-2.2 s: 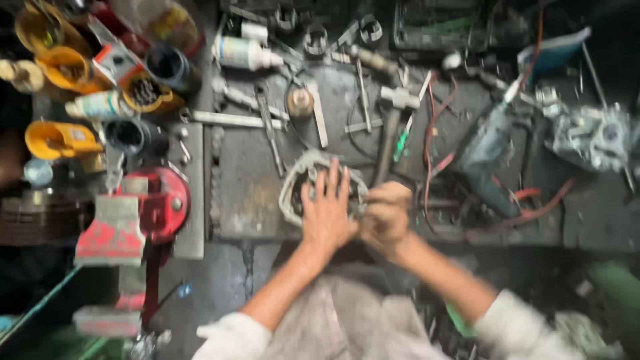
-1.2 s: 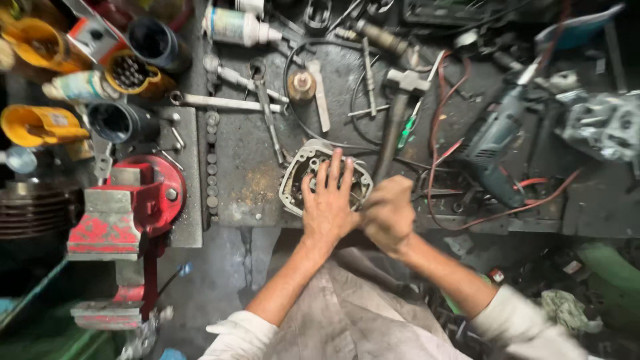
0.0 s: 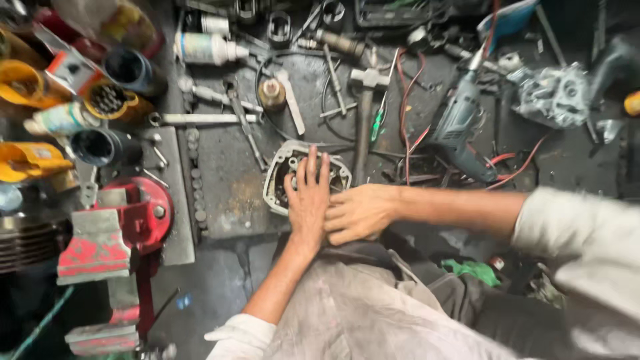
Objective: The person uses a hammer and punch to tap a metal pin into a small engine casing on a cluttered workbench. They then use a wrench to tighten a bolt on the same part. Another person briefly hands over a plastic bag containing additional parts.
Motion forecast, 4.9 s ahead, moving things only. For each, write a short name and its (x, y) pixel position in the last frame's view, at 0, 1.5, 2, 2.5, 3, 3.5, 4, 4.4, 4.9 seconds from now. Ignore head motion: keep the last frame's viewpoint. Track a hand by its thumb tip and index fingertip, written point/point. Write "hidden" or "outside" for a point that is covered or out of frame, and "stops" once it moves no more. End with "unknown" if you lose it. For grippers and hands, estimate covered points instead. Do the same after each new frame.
small aluminium engine cylinder head: (305, 181) (305, 191) (303, 193) (304, 196) (301, 200) (299, 200) (298, 203) (301, 202) (305, 200)
steel T-handle tap wrench: hidden hidden (353, 208) (351, 243) (349, 218) (356, 226) (356, 226) (356, 226) (337, 227)
left hand: (322, 182)/(323, 148) (332, 204)/(325, 168) (346, 205)/(324, 167) (329, 209)/(324, 171) (342, 225)/(321, 177) (338, 218)/(317, 172) (338, 220)/(320, 177) (347, 223)/(319, 178) (324, 208)/(319, 175)
right hand: (360, 233)/(340, 231) (367, 247)/(355, 248) (352, 197)/(359, 197) (368, 247)/(357, 249) (353, 202)/(373, 198) (382, 223)/(401, 209) (383, 294)/(396, 286) (394, 277)/(403, 271) (363, 264)/(327, 256)

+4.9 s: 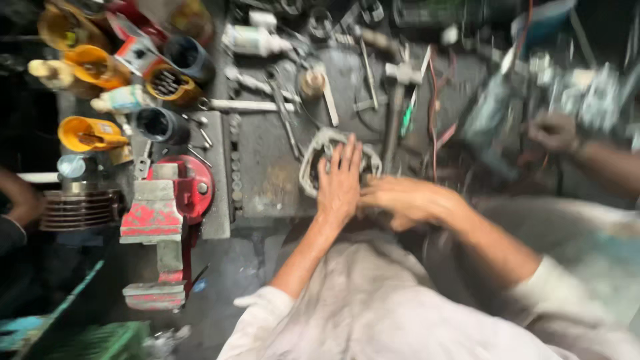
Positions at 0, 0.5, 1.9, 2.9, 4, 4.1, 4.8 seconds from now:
small aluminium engine cylinder head: (338, 166) (332, 167) (337, 180) stops
steel T-handle tap wrench: (368, 192) (374, 187) (360, 214) (358, 208) (361, 211) (364, 216) (367, 217)
left hand: (354, 176)/(354, 141) (367, 195)/(352, 147) (361, 208)/(361, 166) (366, 198)/(353, 154) (362, 200)/(353, 157) (358, 205)/(355, 160) (354, 199)/(353, 154)
right hand: (394, 223)/(359, 215) (406, 250)/(410, 242) (392, 245)/(369, 233) (389, 238)/(370, 238) (390, 239)/(373, 238) (390, 246)/(371, 243) (364, 234)/(353, 226)

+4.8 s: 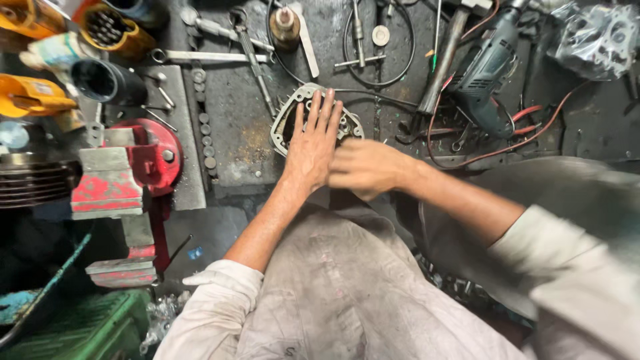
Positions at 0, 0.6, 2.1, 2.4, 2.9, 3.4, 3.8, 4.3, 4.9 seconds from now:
small aluminium engine cylinder head: (315, 125) (319, 137) (275, 113) (284, 136) (293, 163) (305, 107) (325, 131) (316, 119) (313, 106)
steel T-handle tap wrench: (350, 164) (353, 161) (215, 141) (225, 140) (242, 139) (261, 138) (376, 176) stops
left hand: (340, 150)/(337, 96) (359, 173)/(341, 114) (231, 109)/(247, 103) (235, 166)/(258, 152) (240, 174)/(269, 150) (299, 130)/(270, 70) (356, 167)/(351, 110) (337, 151)/(332, 117) (322, 107)/(316, 87)
right hand: (348, 186)/(335, 176) (374, 154)/(386, 143) (433, 177)/(445, 166) (421, 171)/(431, 155) (403, 165)/(406, 151) (406, 152)/(407, 141) (398, 149)/(401, 136) (370, 141)/(371, 132) (462, 44)/(468, 33)

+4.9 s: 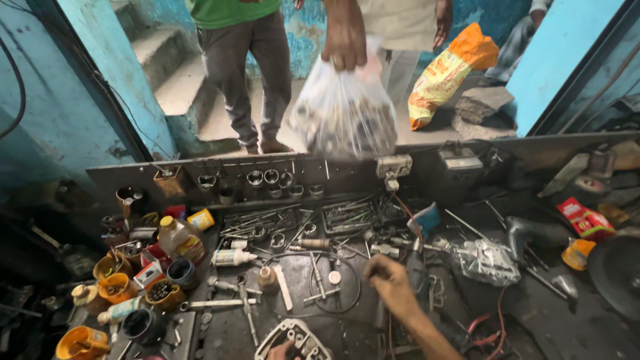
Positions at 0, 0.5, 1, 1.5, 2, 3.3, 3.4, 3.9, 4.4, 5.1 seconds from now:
small aluminium engine cylinder head: (293, 346) outside outside stops
clear plastic bag of parts: (342, 112) (346, 243) (339, 259) (342, 248) (338, 247) (307, 240) stops
left hand: (301, 346)/(295, 328) outside/(289, 350) outside/(293, 355) outside/(295, 358) outside/(295, 359) outside/(294, 359) outside/(294, 359) outside/(294, 358) stops
right hand: (372, 280)/(368, 273) (386, 237)/(389, 211) (376, 264)/(380, 244) (356, 291)/(376, 261) (358, 289)/(368, 260) (378, 295)/(378, 287) (379, 301)/(380, 297) (379, 316)/(381, 305) (376, 317)/(373, 308) (356, 325)/(350, 324)

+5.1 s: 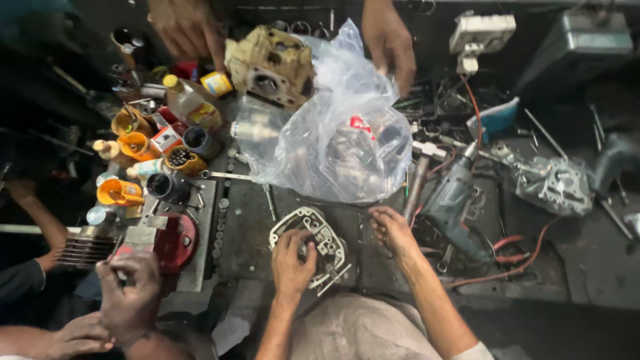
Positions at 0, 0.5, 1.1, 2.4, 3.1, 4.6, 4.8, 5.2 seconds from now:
steel T-handle tap wrench: (334, 279) (334, 279) (334, 279) (334, 279) (334, 279) (312, 284) (319, 296) (339, 266)
left hand: (311, 244)/(308, 233) (311, 244)/(308, 232) (310, 242)/(308, 232) (309, 246)/(307, 235) (307, 246)/(305, 236) (289, 224)/(286, 217) (292, 227)/(281, 221) (290, 227)/(280, 224)
right hand: (377, 215)/(371, 213) (367, 217)/(362, 214) (364, 216)/(359, 213) (363, 221)/(358, 220) (381, 248)/(374, 241) (335, 305)/(321, 300) (334, 309)/(331, 309) (342, 265)/(346, 255)

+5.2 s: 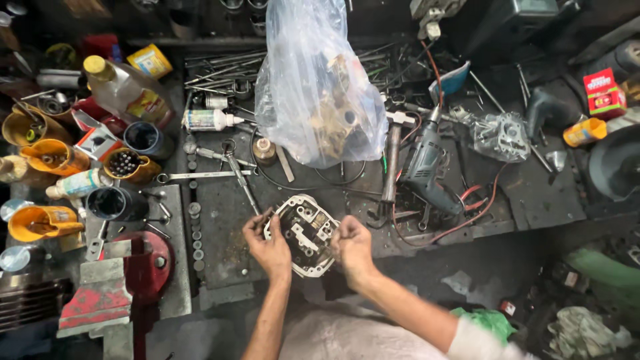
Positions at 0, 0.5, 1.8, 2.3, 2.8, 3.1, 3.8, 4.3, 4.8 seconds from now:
steel T-handle tap wrench: (335, 247) (317, 263) hidden hidden hidden hidden hidden hidden hidden
clear plastic bag of parts: (320, 95) (320, 95) (320, 95) (320, 95) (320, 95) (320, 95) (324, 119) (320, 119) (309, 114)
left hand: (274, 218)/(261, 216) (270, 215)/(262, 212) (343, 168)/(333, 135) (346, 167)/(339, 140) (342, 165)/(336, 145) (253, 123)/(256, 111) (344, 147)/(332, 145) (343, 158)/(350, 144) (339, 155)/(324, 150)
right hand: (338, 246)/(342, 235) (328, 275)/(321, 275) (331, 286)/(319, 278) (328, 286)/(318, 280) (328, 288)/(316, 279) (328, 290)/(318, 281) (328, 292)/(317, 285) (327, 293)/(316, 287) (326, 291)/(312, 283)

